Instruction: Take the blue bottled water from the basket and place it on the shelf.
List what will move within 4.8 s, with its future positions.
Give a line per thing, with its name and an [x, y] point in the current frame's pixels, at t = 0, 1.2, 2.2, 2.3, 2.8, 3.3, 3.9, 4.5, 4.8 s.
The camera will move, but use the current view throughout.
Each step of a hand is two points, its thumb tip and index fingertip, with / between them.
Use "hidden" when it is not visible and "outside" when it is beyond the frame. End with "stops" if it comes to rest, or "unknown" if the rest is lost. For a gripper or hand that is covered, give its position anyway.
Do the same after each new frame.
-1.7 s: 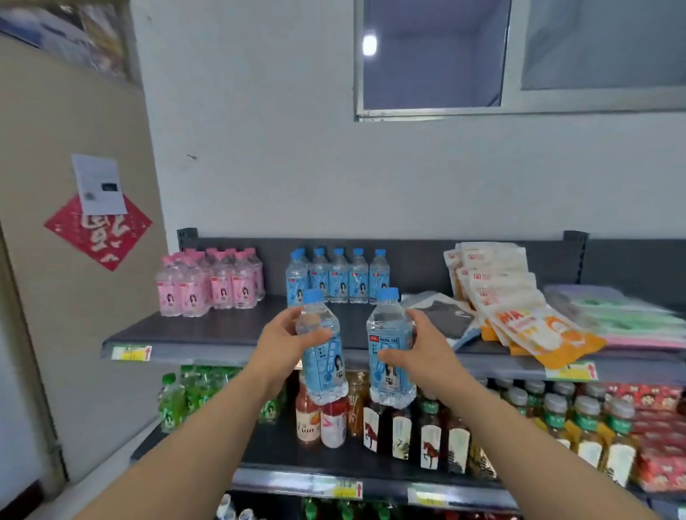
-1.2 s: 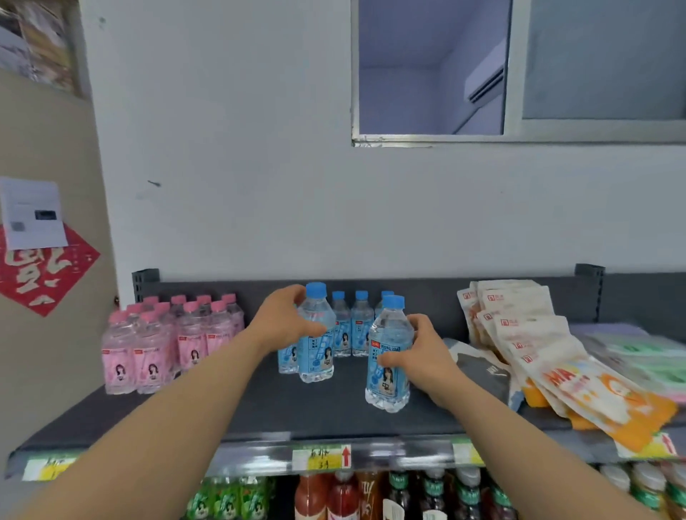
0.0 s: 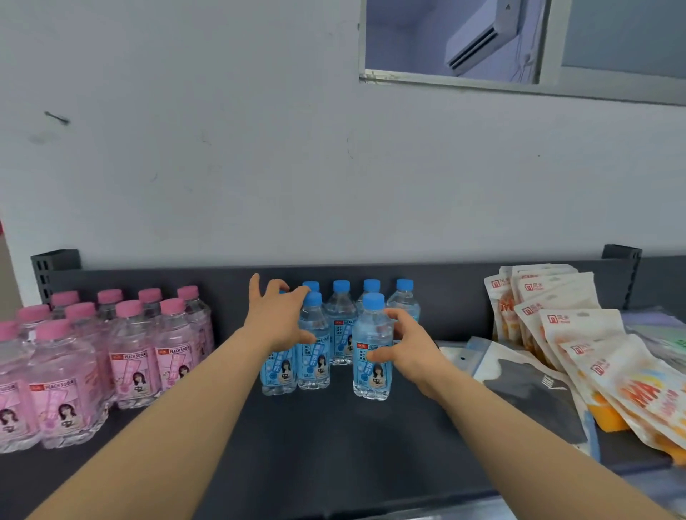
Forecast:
blue-label water bottle: [313, 343] [302, 335] stops
blue-label water bottle: [372, 348] [350, 351] stops
left hand: [320, 334]/[309, 285] [315, 361]/[309, 335] outside outside outside outside outside outside outside
right hand: [368, 358]/[376, 316] [389, 383]/[387, 343] outside outside outside outside outside outside outside

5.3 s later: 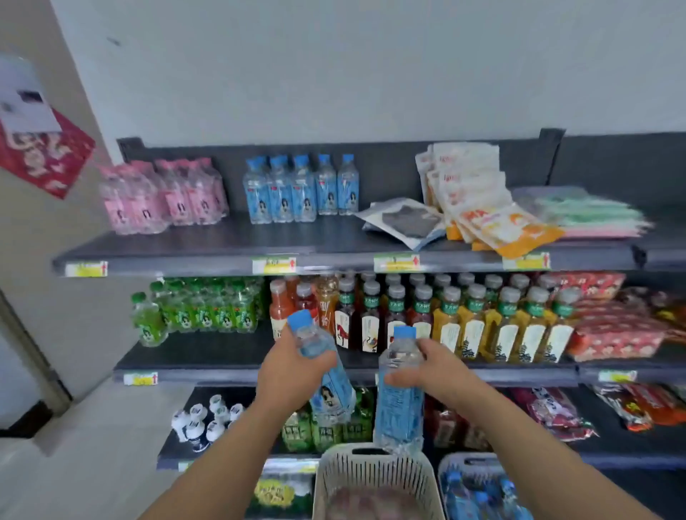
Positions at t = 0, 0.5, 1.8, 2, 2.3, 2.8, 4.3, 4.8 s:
blue-label water bottle: [322, 368] [279, 263] [324, 187] [325, 193] stops
blue-label water bottle: [400, 391] [372, 272] [362, 179] [362, 180] [358, 181] [349, 192] stops
left hand: [334, 352]/[314, 341] [303, 241]/[277, 221] [337, 181]/[324, 154] [338, 187]/[324, 158] [336, 183]/[322, 159] [295, 166]/[296, 159] [341, 374]/[334, 364] [345, 485]/[349, 483]
right hand: [381, 374]/[394, 354] [355, 258]/[365, 244] [354, 166]/[371, 160] [354, 168]/[371, 162] [349, 171]/[368, 163] [336, 185]/[357, 172] [381, 390]/[389, 356] [388, 485]/[388, 466]

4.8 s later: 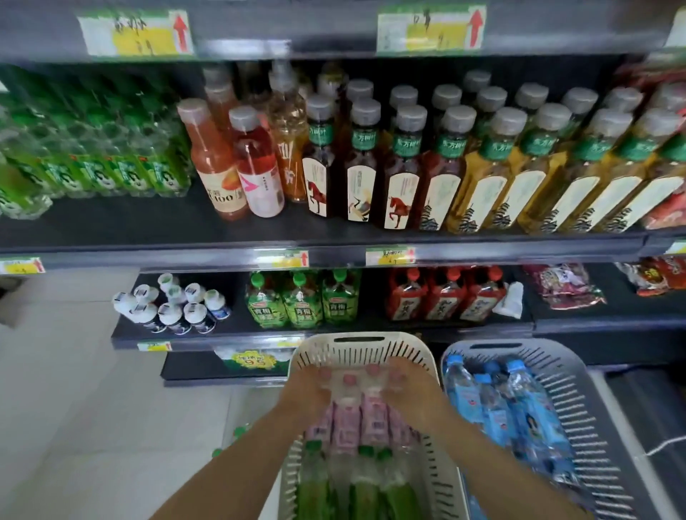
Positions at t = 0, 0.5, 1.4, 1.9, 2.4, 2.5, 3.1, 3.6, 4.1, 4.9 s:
pink-label water bottle: [319, 420] [324, 412] [319, 371] [308, 369] [275, 340] [254, 331] hidden hidden hidden outside
pink-label water bottle: [346, 416] [346, 416] [344, 425] [341, 424] [364, 367] [368, 350] hidden hidden hidden outside
left hand: [325, 386]/[331, 382] [335, 381]/[337, 373] [327, 376]/[323, 339] [319, 375]/[306, 335] [296, 337]/[257, 278] [280, 319]/[229, 254] unknown
right hand: [380, 391]/[381, 366] [369, 388]/[368, 367] [333, 408]/[349, 378] [325, 414]/[336, 386] [358, 375]/[366, 337] [359, 361]/[369, 316] unknown

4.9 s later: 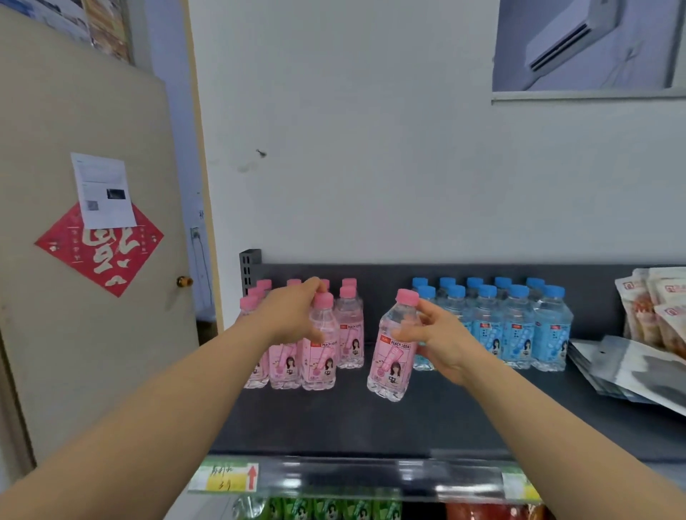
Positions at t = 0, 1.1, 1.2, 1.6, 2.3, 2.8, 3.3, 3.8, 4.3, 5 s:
pink-label water bottle: [394, 346] [353, 344] [352, 343] [351, 330] stops
left hand: [326, 342]/[324, 291] [315, 312]/[310, 272] [312, 305]/[306, 274] [321, 336]/[314, 310] outside outside outside outside outside outside
right hand: [392, 339]/[392, 302] [353, 342]/[350, 311] [354, 344]/[354, 312] [380, 355]/[380, 321] outside outside outside outside outside outside

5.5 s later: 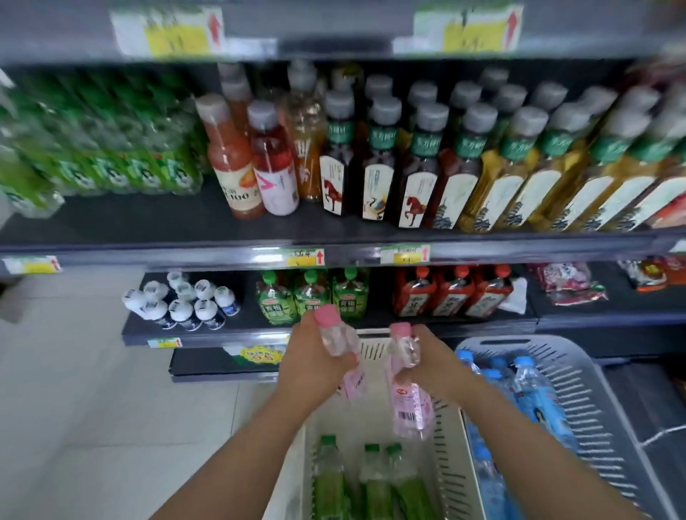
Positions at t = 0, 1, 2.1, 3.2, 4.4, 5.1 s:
pink-label water bottle: [341, 352] hidden outside outside outside outside
pink-label water bottle: [408, 381] outside outside outside outside outside
right hand: [395, 378]/[402, 339] outside outside outside outside outside/[52, 118]

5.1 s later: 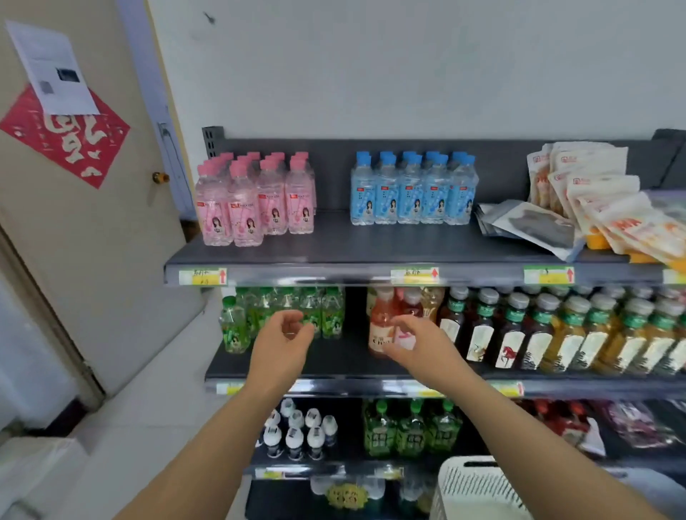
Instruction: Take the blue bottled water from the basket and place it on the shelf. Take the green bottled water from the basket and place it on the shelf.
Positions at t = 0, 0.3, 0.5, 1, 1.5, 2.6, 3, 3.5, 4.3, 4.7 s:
green-label water bottle: hidden outside outside outside outside outside outside [514, 519] [240, 458] [246, 403]
green-label water bottle: hidden outside outside outside outside outside outside [571, 499] [333, 438] [320, 392]
left hand: [311, 323]/[305, 313] [382, 385]/[374, 375] [423, 433]/[413, 422] outside outside outside outside/[497, 517] [502, 503]/[474, 460] [257, 451]/[239, 406] [258, 400]/[241, 365]
right hand: [381, 342]/[388, 317] [463, 419]/[469, 388] [517, 484]/[522, 453] outside outside outside outside [545, 488]/[536, 446] [329, 414]/[345, 391] [313, 379]/[328, 358]

